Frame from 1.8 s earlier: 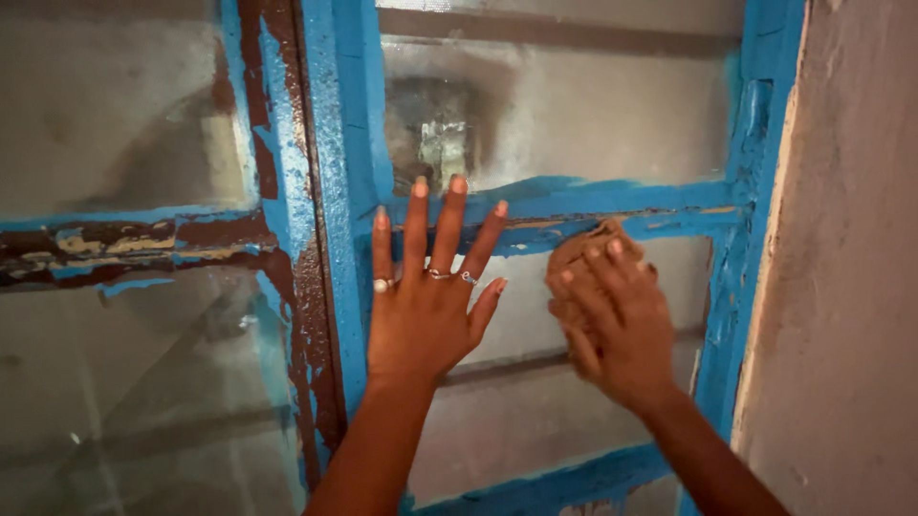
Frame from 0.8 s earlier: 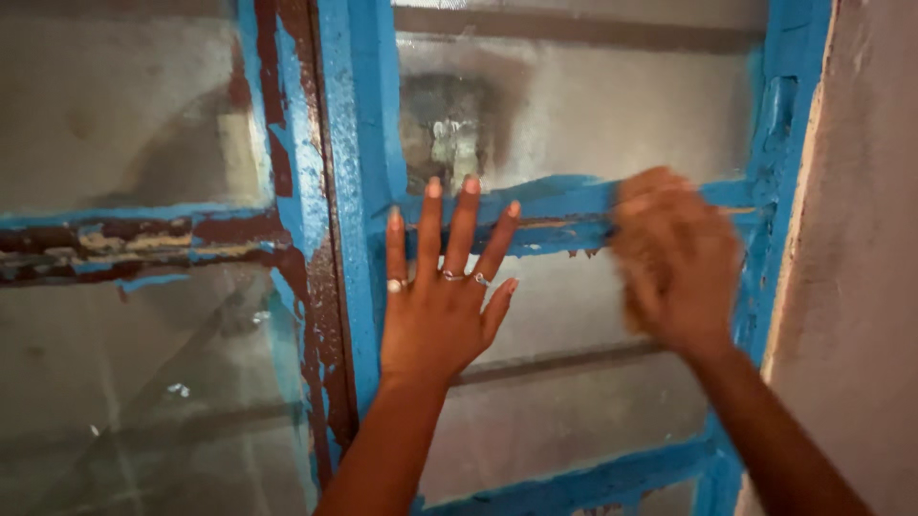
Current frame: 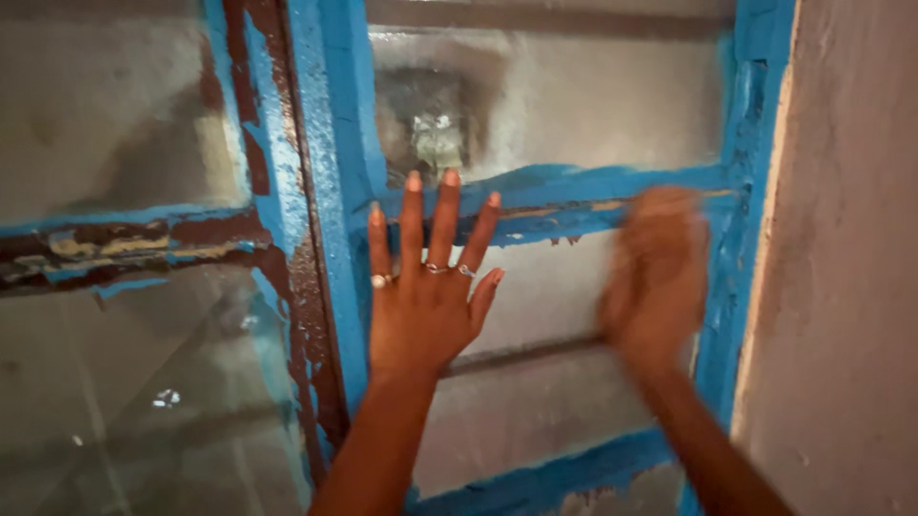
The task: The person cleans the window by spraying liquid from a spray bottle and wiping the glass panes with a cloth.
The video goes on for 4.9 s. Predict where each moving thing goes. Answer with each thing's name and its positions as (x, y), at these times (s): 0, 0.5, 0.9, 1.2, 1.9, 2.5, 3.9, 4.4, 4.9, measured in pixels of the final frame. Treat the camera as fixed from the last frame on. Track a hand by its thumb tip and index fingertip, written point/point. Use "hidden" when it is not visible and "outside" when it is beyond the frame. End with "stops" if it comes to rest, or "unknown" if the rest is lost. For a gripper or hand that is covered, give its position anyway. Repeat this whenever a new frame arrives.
brown cloth: (660, 236) (666, 265) (671, 280) (554, 353) (638, 324) (679, 256) (732, 266) (736, 275) (729, 308)
left hand: (499, 265)/(491, 194) (512, 279)/(494, 197) (511, 280)/(492, 199) (509, 272)/(492, 195) stops
right hand: (614, 257)/(655, 218) (618, 290)/(638, 254) (620, 312)/(625, 278) (546, 388)/(533, 364) (602, 367)/(602, 334) (625, 285)/(639, 253) (696, 280)/(739, 239) (706, 276)/(749, 238) (696, 316)/(731, 278)

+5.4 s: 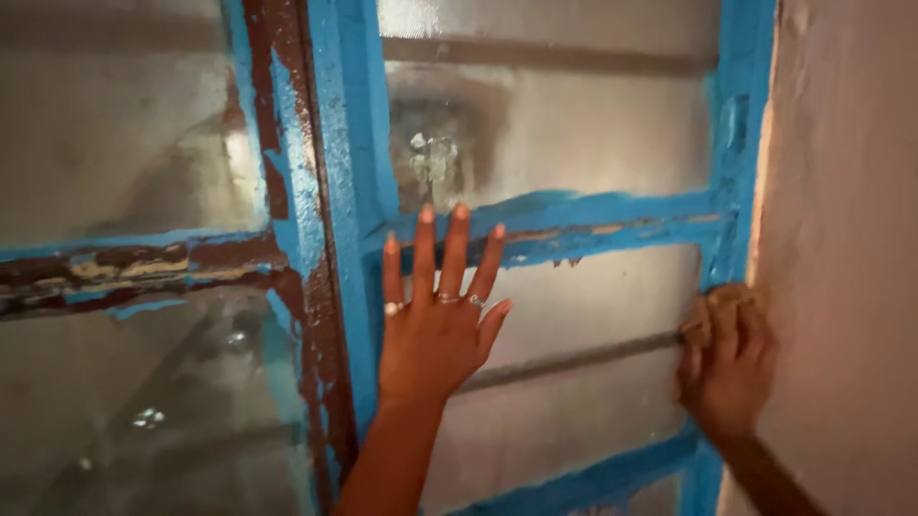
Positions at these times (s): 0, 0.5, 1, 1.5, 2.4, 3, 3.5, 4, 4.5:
brown cloth: (724, 315) (720, 264) (548, 233) (528, 234) (396, 280) (427, 389) (430, 338) (472, 379) (448, 425)
left hand: (510, 297)/(497, 227) (507, 294)/(493, 223) (500, 301)/(481, 225) (384, 301)/(350, 222) (340, 315)/(291, 233) (346, 358)/(307, 277) (347, 362)/(306, 296) (345, 366)/(306, 299) (343, 368)/(307, 300)
right hand: (694, 324)/(714, 288) (696, 287)/(716, 237) (555, 285)/(539, 256) (518, 266)/(501, 246) (404, 330)/(368, 280) (409, 433)/(394, 399) (414, 388)/(396, 348) (458, 404)/(449, 377) (439, 453)/(432, 420)

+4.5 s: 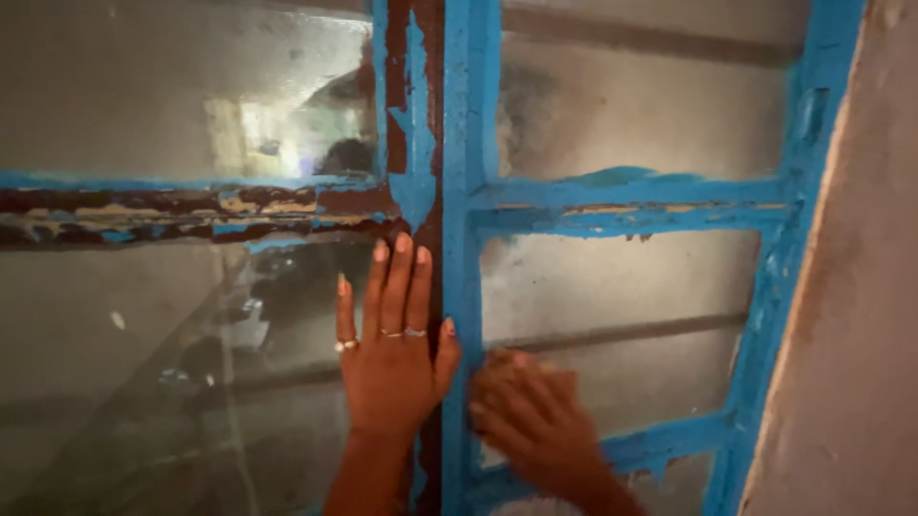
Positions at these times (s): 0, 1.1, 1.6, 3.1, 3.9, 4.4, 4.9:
brown cloth: (514, 384) (520, 440) (580, 404) (617, 312) (754, 256) (641, 263) (611, 250)
left hand: (444, 317)/(421, 252) (480, 335)/(454, 276) (495, 343)/(472, 286) (488, 350)/(468, 298) (489, 353)/(470, 299) (488, 349)/(469, 297) (450, 327)/(414, 265)
right hand: (504, 409)/(500, 378) (532, 484)/(487, 480) (575, 436)/(562, 429) (631, 332)/(614, 307) (716, 270)/(723, 241) (599, 282)/(606, 251) (577, 285)/(581, 249)

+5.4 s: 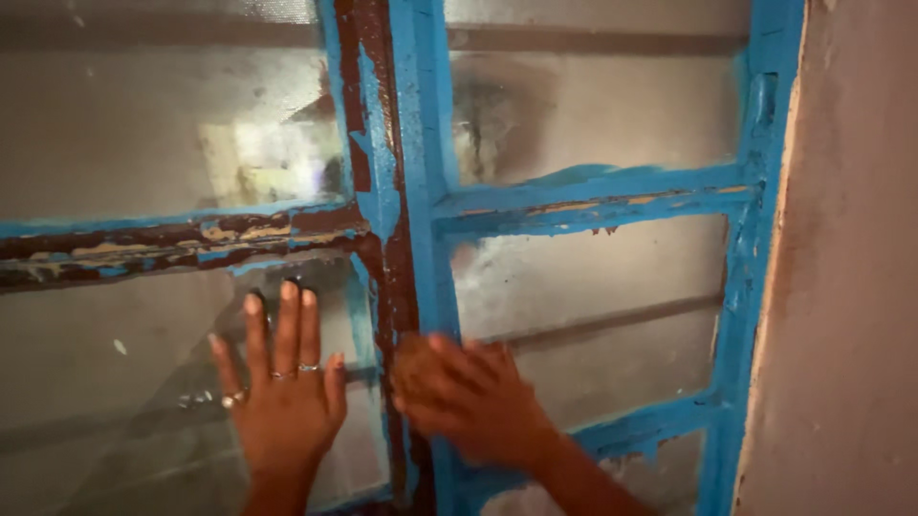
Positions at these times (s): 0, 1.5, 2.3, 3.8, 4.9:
brown cloth: (438, 373) (415, 319) (280, 323) (45, 362) (328, 314)
left hand: (335, 350)/(308, 294) (347, 393)/(327, 341) (345, 430)/(316, 347) (149, 370)/(89, 346) (346, 348)/(338, 303)
right hand: (436, 402)/(396, 388) (391, 372)/(372, 339) (295, 358)/(310, 277) (381, 338)/(369, 299) (382, 350)/(377, 304)

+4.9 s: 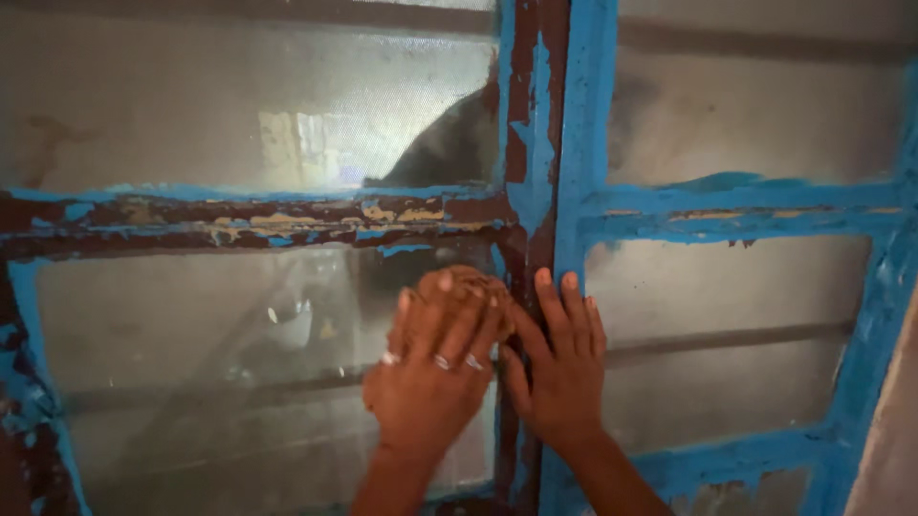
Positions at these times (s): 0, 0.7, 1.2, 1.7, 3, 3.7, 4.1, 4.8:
brown cloth: (459, 304) (336, 284) (256, 352) (269, 356) (430, 405) (238, 413) (139, 420) (250, 409)
left hand: (473, 339)/(472, 293) (372, 318)/(365, 275) (309, 359)/(286, 330) (297, 379)/(304, 334) (436, 428)/(446, 394) (282, 429)/(269, 383) (192, 443)/(164, 373) outside
right hand: (507, 346)/(508, 298) (509, 357)/(509, 312) (507, 361)/(509, 314) (508, 363)/(509, 318) (508, 364)/(510, 319) (509, 366)/(512, 319) (429, 412)/(435, 360) (221, 461)/(229, 409)

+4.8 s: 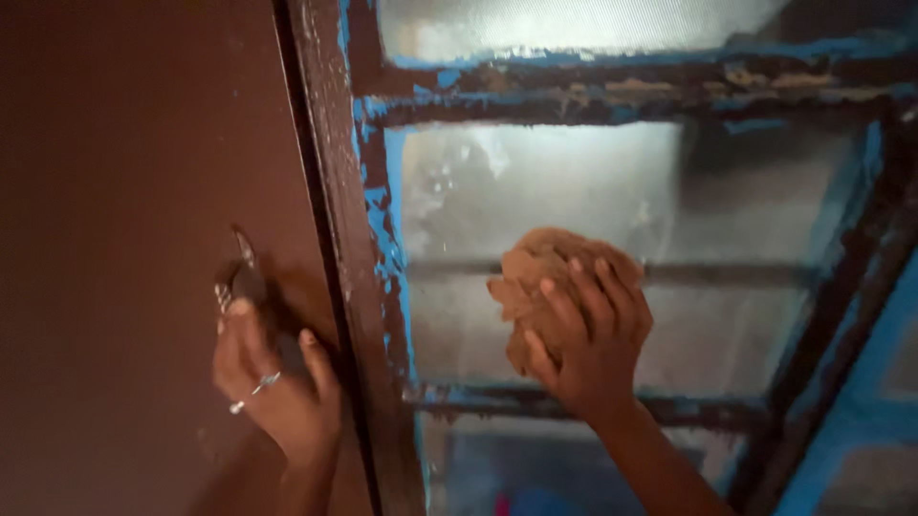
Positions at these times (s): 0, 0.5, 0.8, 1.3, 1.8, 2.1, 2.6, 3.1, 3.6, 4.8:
brown cloth: (559, 287) (482, 315) (557, 271) (446, 281) (452, 299) (617, 265) (655, 270) (595, 291) (488, 313) (495, 326)
left hand: (298, 329)/(243, 304) (236, 289)/(227, 295) (243, 293)/(230, 299) (255, 298)/(228, 286) (261, 307)/(226, 293) (264, 309)/(227, 295) (260, 307)/(220, 291) (380, 284)/(383, 233) (381, 288)/(386, 240) (384, 295)/(385, 246)
right hand: (529, 329)/(546, 284) (439, 360)/(446, 321) (498, 314)/(521, 272) (431, 319)/(425, 284) (447, 333)/(438, 300) (535, 290)/(567, 254) (580, 298)/(626, 255) (528, 345)/(534, 309) (449, 340)/(445, 326) (479, 330)/(479, 301)

